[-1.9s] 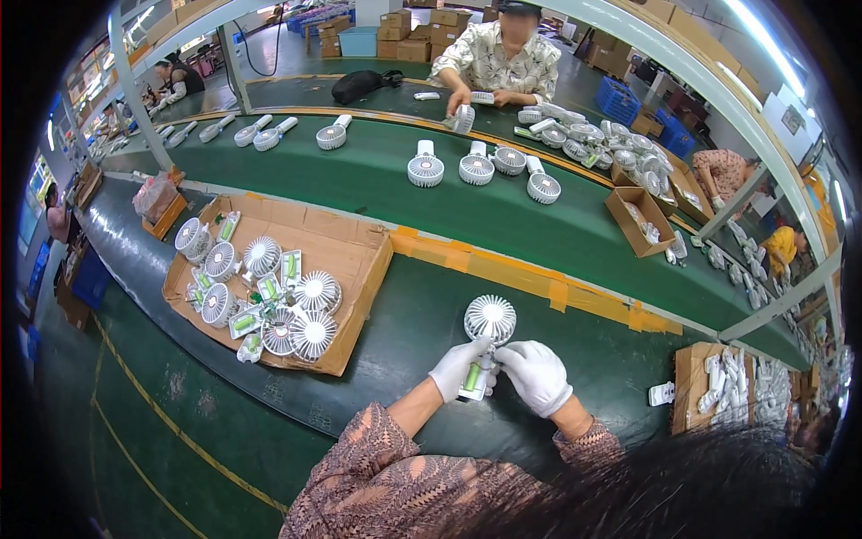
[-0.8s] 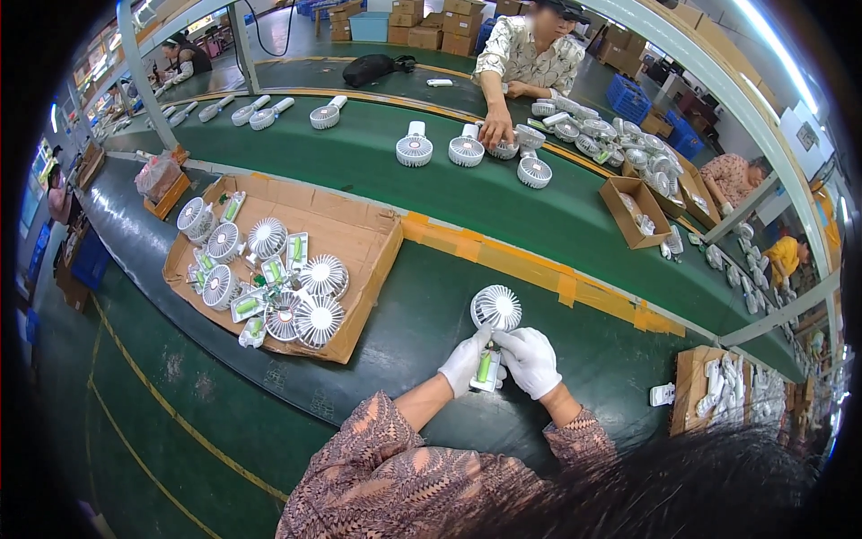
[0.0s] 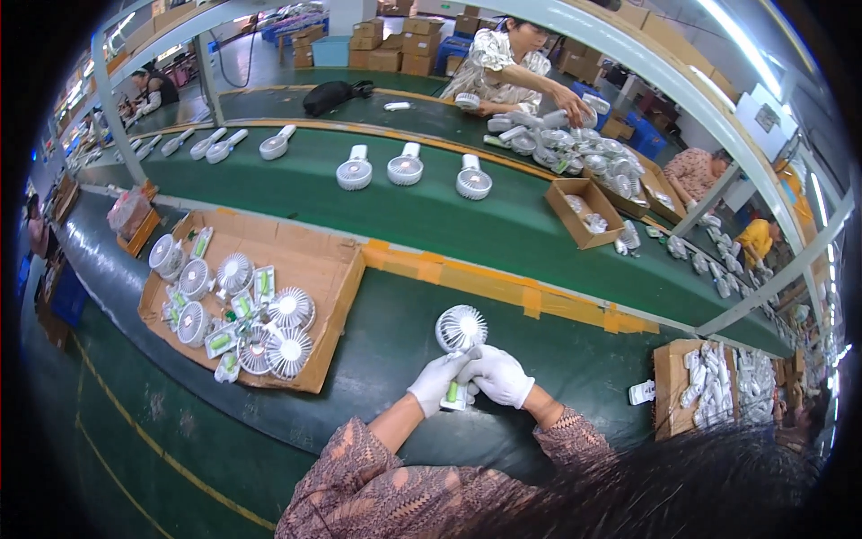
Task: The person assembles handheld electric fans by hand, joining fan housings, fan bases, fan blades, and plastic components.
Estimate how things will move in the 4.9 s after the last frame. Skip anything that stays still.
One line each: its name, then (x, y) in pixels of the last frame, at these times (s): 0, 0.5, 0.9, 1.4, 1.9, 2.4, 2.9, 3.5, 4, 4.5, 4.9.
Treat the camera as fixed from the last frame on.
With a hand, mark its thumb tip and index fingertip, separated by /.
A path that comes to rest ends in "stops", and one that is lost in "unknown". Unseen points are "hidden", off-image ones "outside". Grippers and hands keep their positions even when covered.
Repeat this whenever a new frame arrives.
small cardboard box: (583, 213) (583, 213) (575, 217) (534, 236) (523, 234) (539, 233) (544, 227) (537, 174) stops
white plastic handle cover: hidden hidden hidden hidden hidden hidden (528, 219) (515, 239) (618, 335) (533, 343) (482, 357)
left hand: (465, 353)/(476, 359) (461, 363)/(468, 364) (459, 362)/(468, 364) (457, 360)/(465, 362) (461, 362)/(467, 366) (461, 363)/(467, 365) (458, 363)/(465, 365) (459, 366)/(466, 368) (453, 359)/(461, 360) (467, 349)/(474, 350) (462, 349)/(471, 340)
right hand: (473, 378)/(465, 379) (549, 244)/(560, 219) (576, 251)/(574, 249) (561, 252)/(566, 235) (526, 265)/(527, 229) (539, 242)/(552, 234) (523, 236)/(525, 235) (512, 256)/(522, 242) (603, 348)/(623, 334) (534, 358)/(534, 344) (483, 379)/(495, 347)

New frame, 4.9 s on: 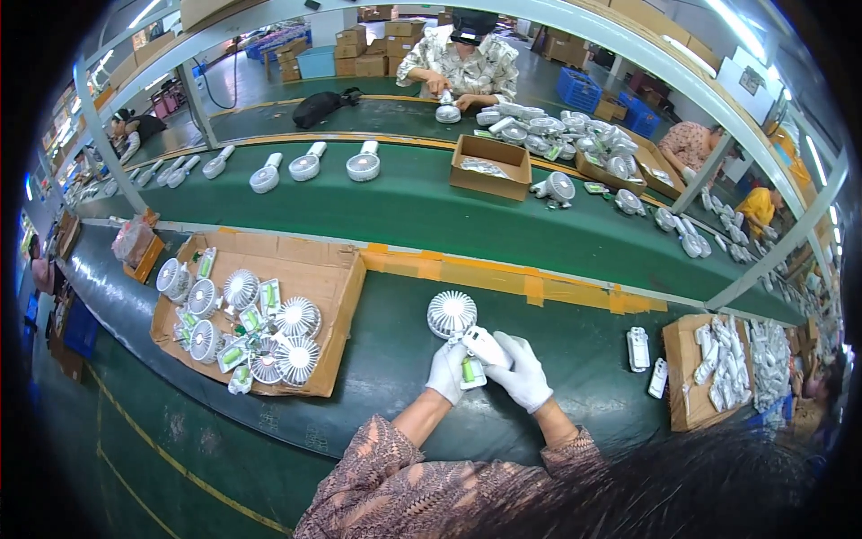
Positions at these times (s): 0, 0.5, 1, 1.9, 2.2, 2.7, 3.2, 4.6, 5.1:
white handheld fan: (457, 331) (446, 324) (432, 324) (454, 321) (471, 331) (497, 331) (538, 197) stops
white handheld fan: (242, 295) (242, 295) (242, 295) (242, 295) (242, 295) (242, 295) (242, 295) (430, 283) (555, 319)
left hand: (466, 341)/(475, 332) (446, 324)/(476, 330) (453, 325)/(481, 327) (497, 347)/(496, 337) (504, 358)/(496, 337) (477, 354)/(477, 326) (431, 343)/(424, 319) (448, 299)/(429, 256) (525, 383)/(526, 358)
right hand: (488, 369)/(498, 337) (482, 383)/(494, 352) (480, 369)/(492, 345) (494, 364)/(485, 357) (498, 370)/(489, 356) (539, 342)/(528, 347) (545, 251)/(549, 242) (500, 356)/(507, 303) (588, 318)/(562, 292)

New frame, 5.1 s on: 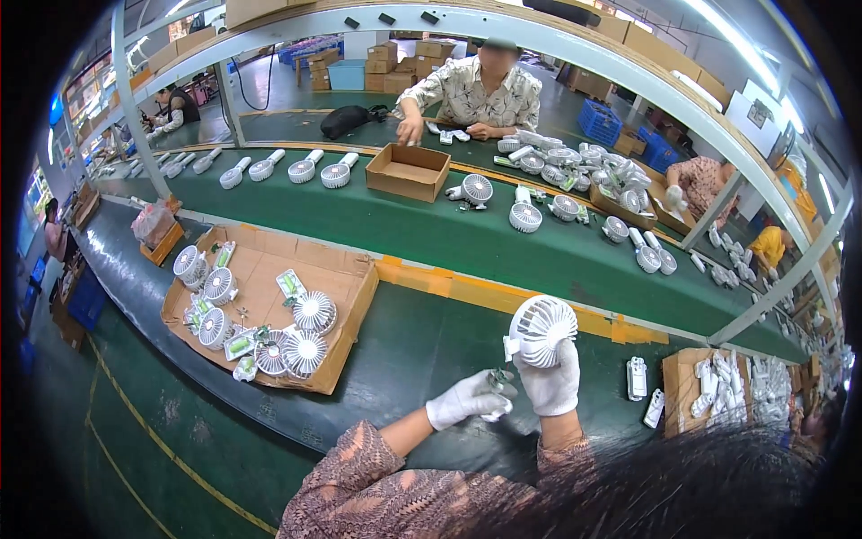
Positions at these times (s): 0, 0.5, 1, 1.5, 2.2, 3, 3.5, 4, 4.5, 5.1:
white handheld fan: (536, 340) (528, 336) (510, 346) (473, 353) (455, 346) (458, 353) (458, 355) (466, 361) (459, 354) (456, 356)
small cardboard box: (407, 172) (407, 172) (407, 172) (407, 172) (560, 268) (760, 395) stops
left hand: (502, 402)/(509, 380) (441, 347)/(490, 360) (487, 393)/(497, 373) (481, 371)/(488, 378) (450, 354)/(463, 364) (456, 356)/(464, 369) (457, 357)/(474, 373) (470, 367)/(481, 380) (467, 362)/(478, 372) (460, 357)/(478, 373)
right hand: (570, 341)/(547, 313) (564, 328)/(541, 313) (532, 342)/(525, 316) (495, 327)/(499, 298) (566, 336)/(570, 330) (634, 355)/(642, 341) (486, 386)/(475, 361) (492, 386)/(479, 374) (479, 396)/(475, 386) (482, 377)/(474, 366)

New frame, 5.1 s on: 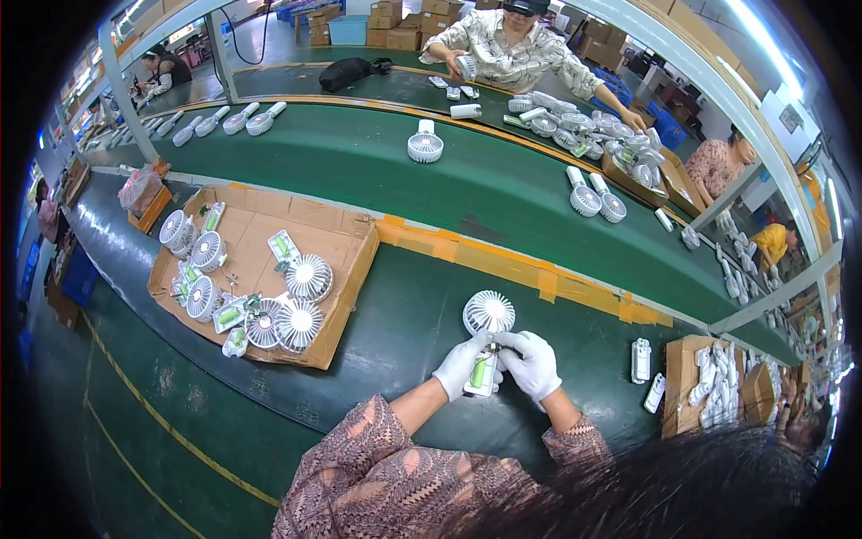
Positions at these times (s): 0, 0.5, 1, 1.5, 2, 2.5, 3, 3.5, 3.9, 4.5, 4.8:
white handheld fan: (486, 333) (490, 332) (490, 333) (485, 331) (483, 327) (477, 325) (471, 321) (465, 319) (457, 310) stops
white plastic handle cover: (640, 361) (640, 361) (640, 361) (640, 361) (640, 361) (640, 361) (644, 355) (494, 333) (490, 334) (475, 341) (472, 339)
left hand: (484, 331)/(500, 347) (481, 328)/(499, 348) (482, 329)/(502, 349) (486, 331)/(499, 343) (486, 333)/(496, 338) (478, 331)/(487, 341) (480, 332)/(487, 334) (471, 332)/(480, 329) (468, 322)/(477, 319) (441, 309)/(478, 315) (441, 309)/(480, 314)
right hand: (506, 351)/(499, 341) (499, 354)/(492, 344) (500, 353)/(494, 337) (506, 359)/(498, 341) (500, 358)/(493, 337) (520, 363)/(518, 348) (637, 363)/(656, 355) (498, 347)/(512, 323) (490, 359)/(491, 337) (476, 368)/(487, 341) (474, 358)/(484, 340)

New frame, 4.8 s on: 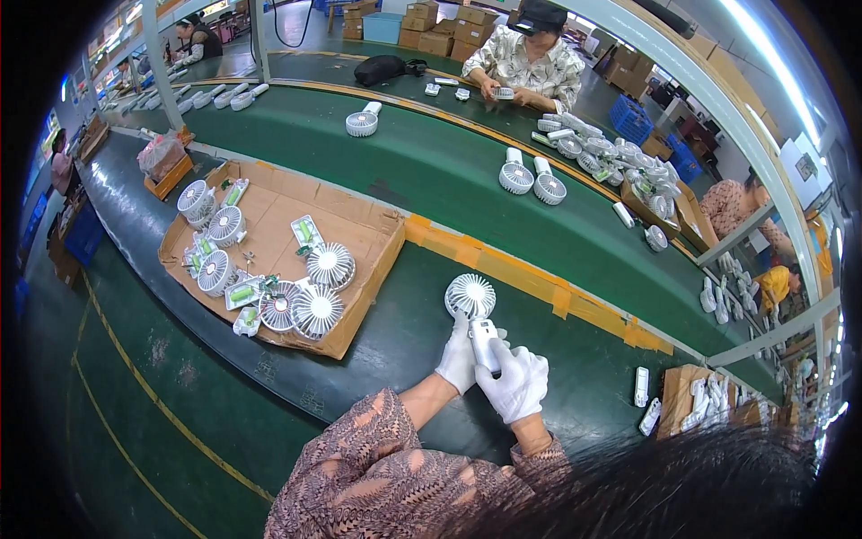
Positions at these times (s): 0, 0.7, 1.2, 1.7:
white handheld fan: (474, 314) (497, 320) stops
left hand: (457, 313)/(494, 322) (505, 345)/(506, 336) (503, 349)/(504, 336) (500, 351)/(502, 332)

